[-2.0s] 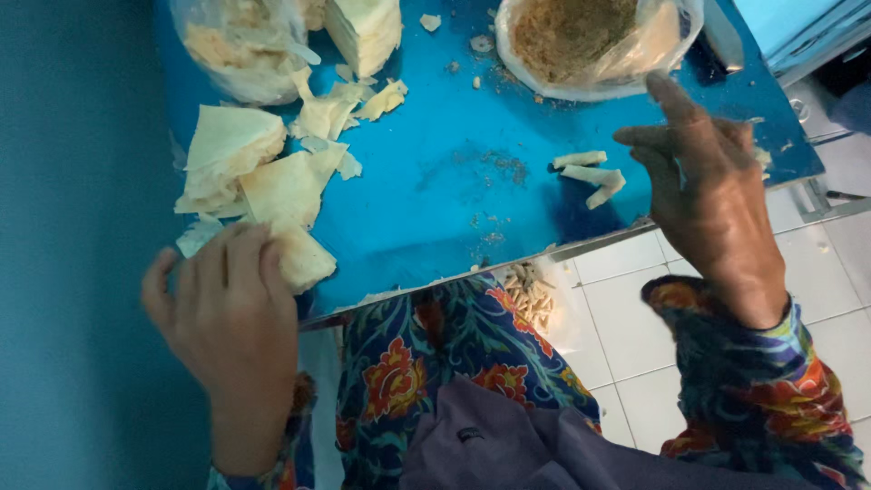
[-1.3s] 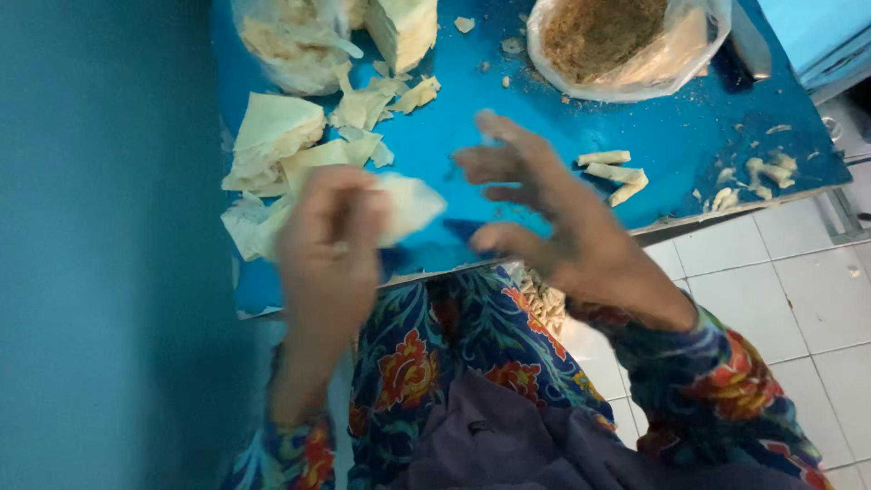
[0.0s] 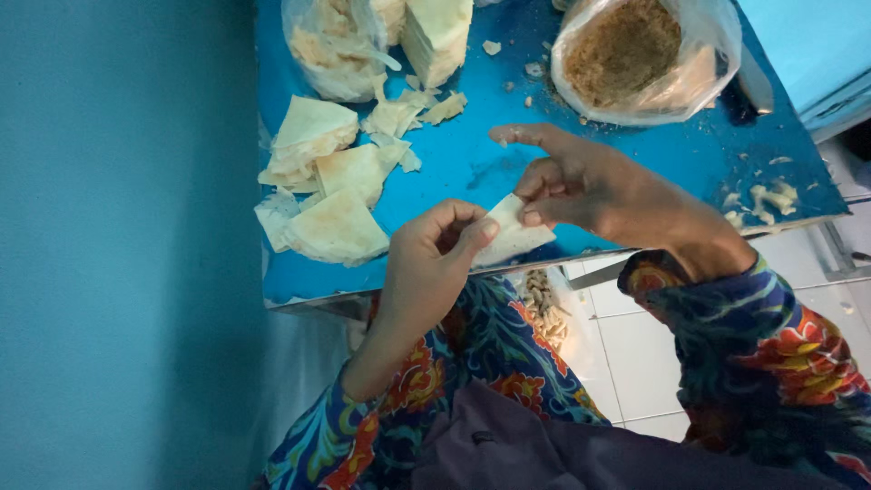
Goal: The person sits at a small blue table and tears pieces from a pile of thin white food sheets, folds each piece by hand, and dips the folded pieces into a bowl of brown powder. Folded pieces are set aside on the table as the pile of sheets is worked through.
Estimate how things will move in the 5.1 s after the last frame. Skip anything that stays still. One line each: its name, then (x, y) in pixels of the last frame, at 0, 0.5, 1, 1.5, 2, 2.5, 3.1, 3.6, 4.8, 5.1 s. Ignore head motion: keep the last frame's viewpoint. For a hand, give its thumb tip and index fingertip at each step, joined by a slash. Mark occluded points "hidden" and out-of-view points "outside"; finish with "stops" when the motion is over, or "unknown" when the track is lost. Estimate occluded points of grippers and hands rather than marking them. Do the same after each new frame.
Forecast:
left hand: (491, 227)/(487, 229) (484, 273)/(479, 246) (487, 284)/(485, 253) (483, 281)/(487, 250) (479, 278)/(485, 251) (480, 278)/(487, 250) (482, 283)/(490, 252) (473, 259)/(474, 231) (486, 244)/(476, 238) (486, 247)/(489, 237)
right hand: (520, 217)/(492, 132) (785, 244)/(761, 195) (815, 262)/(797, 232) (556, 222)/(507, 205) (552, 220)/(503, 210) (535, 229)/(501, 204) (611, 69)/(603, 41) (584, 63)/(596, 15) (554, 225)/(553, 189) (560, 228)/(544, 189)

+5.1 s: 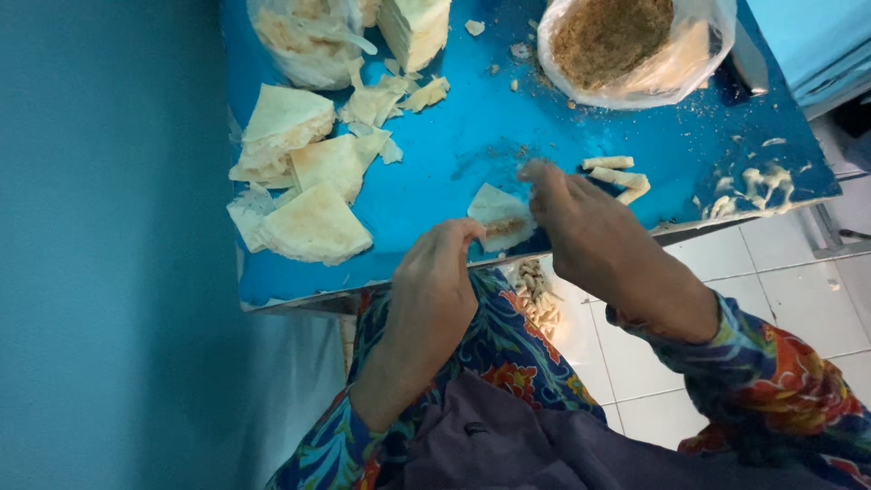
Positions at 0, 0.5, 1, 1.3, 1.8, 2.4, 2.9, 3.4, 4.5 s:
thin white pastry sheet: (499, 219) (495, 214) (492, 201) (491, 204) (496, 205) (497, 208) (491, 195) (500, 188) hidden
left hand: (469, 243)/(473, 232) (483, 258)/(491, 236) (486, 228)/(491, 221) (492, 243)/(494, 219) (492, 208)/(480, 203) (485, 215)/(484, 211) (503, 223)/(471, 170) (335, 215)/(320, 179) (485, 209)/(477, 184)
right hand: (547, 220)/(529, 180) (535, 230)/(516, 182) (500, 224)/(471, 163) (518, 224)/(495, 173) (506, 208)/(489, 140) (514, 214)/(502, 133) (531, 226)/(505, 154) (514, 185)/(532, 90) (508, 227)/(548, 108)

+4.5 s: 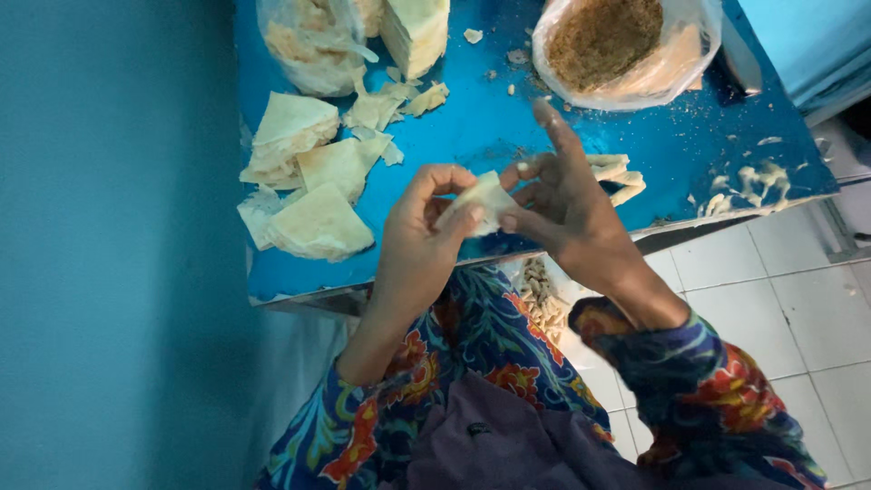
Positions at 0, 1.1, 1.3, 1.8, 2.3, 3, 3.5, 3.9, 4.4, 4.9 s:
thin white pastry sheet: (479, 204) (491, 222) (492, 222) (491, 228) (486, 237) (485, 232) (481, 233) (485, 234) (480, 231) (486, 220)
left hand: (480, 204)/(472, 180) (472, 269)/(469, 242) (473, 269)/(470, 239) (473, 265)/(475, 247) (459, 269)/(469, 247) (459, 271)/(469, 248) (458, 269)/(468, 248) (460, 267)/(468, 249) (466, 269)/(466, 256) (474, 224)/(466, 217)
right hand: (502, 222)/(539, 108) (560, 215)/(501, 191) (562, 225)/(494, 208) (543, 221)/(497, 193) (522, 231)/(461, 209) (529, 231)/(482, 201) (519, 233)/(483, 233) (528, 249)/(473, 207) (510, 258)/(484, 215) (506, 239)/(493, 181)

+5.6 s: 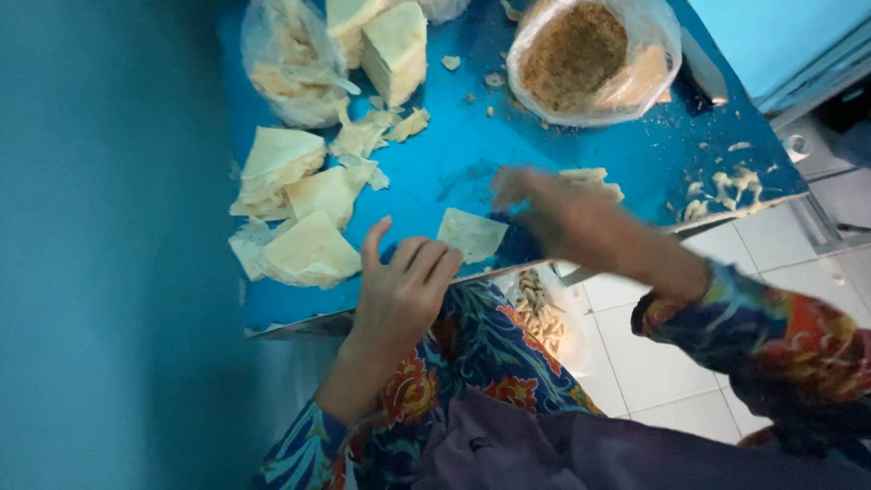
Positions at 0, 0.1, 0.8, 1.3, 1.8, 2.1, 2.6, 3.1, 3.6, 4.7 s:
thin white pastry sheet: (471, 235) (471, 235) (471, 235) (471, 235) (471, 235) (438, 248) (453, 244) (456, 243) (454, 245) (440, 231)
left hand: (446, 261)/(454, 252) (440, 266)/(452, 256) (437, 266)/(448, 256) (434, 269)/(445, 257) (432, 270)/(443, 265) (430, 270)/(440, 265) (426, 277)/(436, 268) (436, 275)/(442, 250) (438, 283)/(448, 256) (444, 251)/(444, 247)
right hand: (534, 215)/(505, 188) (572, 144)/(553, 124) (556, 41)/outside (545, 83)/(533, 16) (530, 119)/(520, 74) (447, 255)/(449, 237) (482, 248)/(472, 213) (496, 252)/(461, 207) (499, 253)/(455, 209) (472, 247)/(435, 200)

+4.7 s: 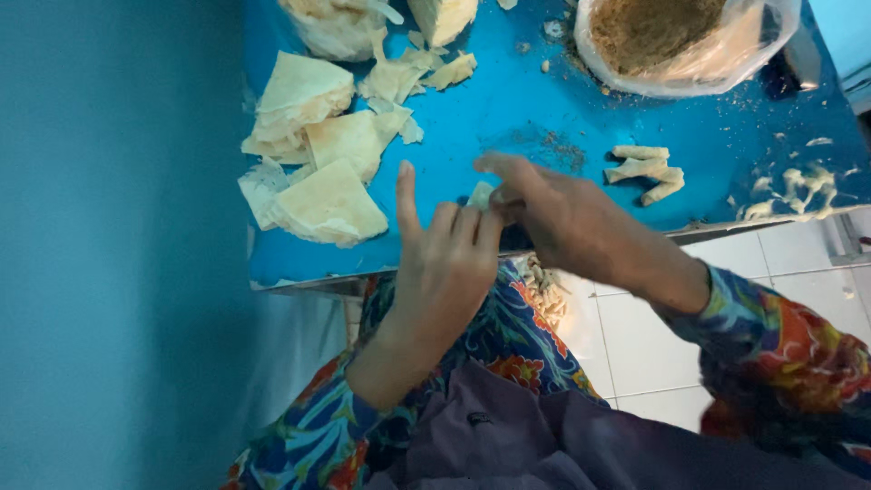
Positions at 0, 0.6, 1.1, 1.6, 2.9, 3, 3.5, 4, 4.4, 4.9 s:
thin white pastry sheet: (482, 199) (489, 209) (488, 213) (482, 198) (635, 166) (637, 165) (643, 169) stops
thin white pastry sheet: hidden hidden hidden hidden hidden hidden (353, 164) (410, 181) (472, 192) (532, 221)
small bunch of pale pastry sheets: hidden hidden hidden hidden hidden hidden (362, 201) (398, 192) (387, 197) (331, 203)
left hand: (481, 222)/(482, 217) (480, 205)/(478, 213) (484, 214)/(476, 209) (498, 233)/(468, 190) (324, 196)/(318, 203) (325, 194)/(320, 201) (356, 172)/(345, 154) (428, 219)/(376, 136) (373, 197)/(367, 159) (512, 240)/(474, 151)
right hand: (516, 222)/(484, 162) (503, 210)/(480, 138) (505, 215)/(484, 151) (521, 232)/(492, 169) (655, 175)/(654, 101) (657, 171)/(656, 94) (389, 217)/(370, 132) (434, 200)/(434, 114) (501, 181)/(484, 117) (549, 197)/(520, 116)

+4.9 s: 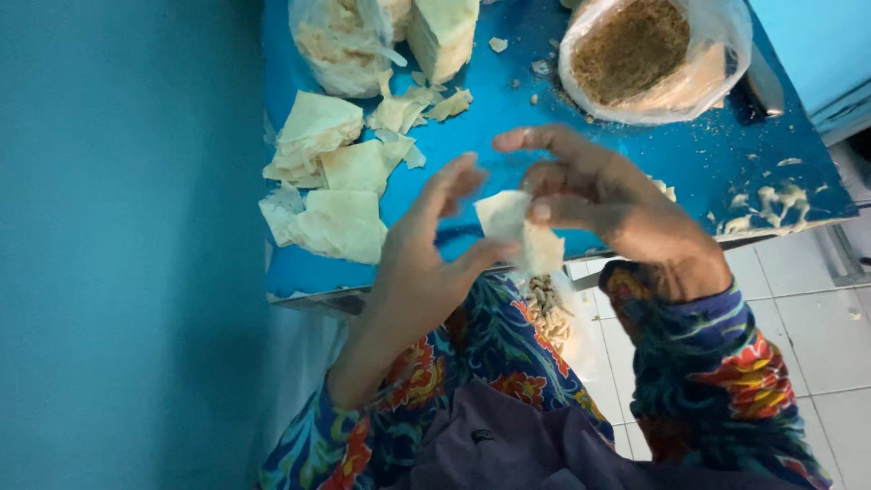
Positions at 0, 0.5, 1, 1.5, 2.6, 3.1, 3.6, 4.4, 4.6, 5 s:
thin white pastry sheet: (521, 231) (512, 177) (507, 225) (507, 225) (489, 234) (494, 236) stops
left hand: (503, 246)/(467, 171) (482, 184)/(484, 172) (465, 246)/(479, 230) (468, 249)/(474, 240) (475, 263)/(472, 250) (468, 263)/(474, 250) (469, 265)/(471, 251) (468, 271)/(474, 257) (473, 269)/(475, 253) (478, 272)/(477, 254)
right hand: (534, 209)/(507, 141) (529, 187)/(528, 108) (789, 250)/(742, 212) (781, 244)/(725, 225) (543, 244)/(492, 224) (565, 238)/(521, 237) (550, 237)/(497, 221) (614, 43)/(591, 12) (620, 44)/(603, 2) (597, 88)/(583, 20)

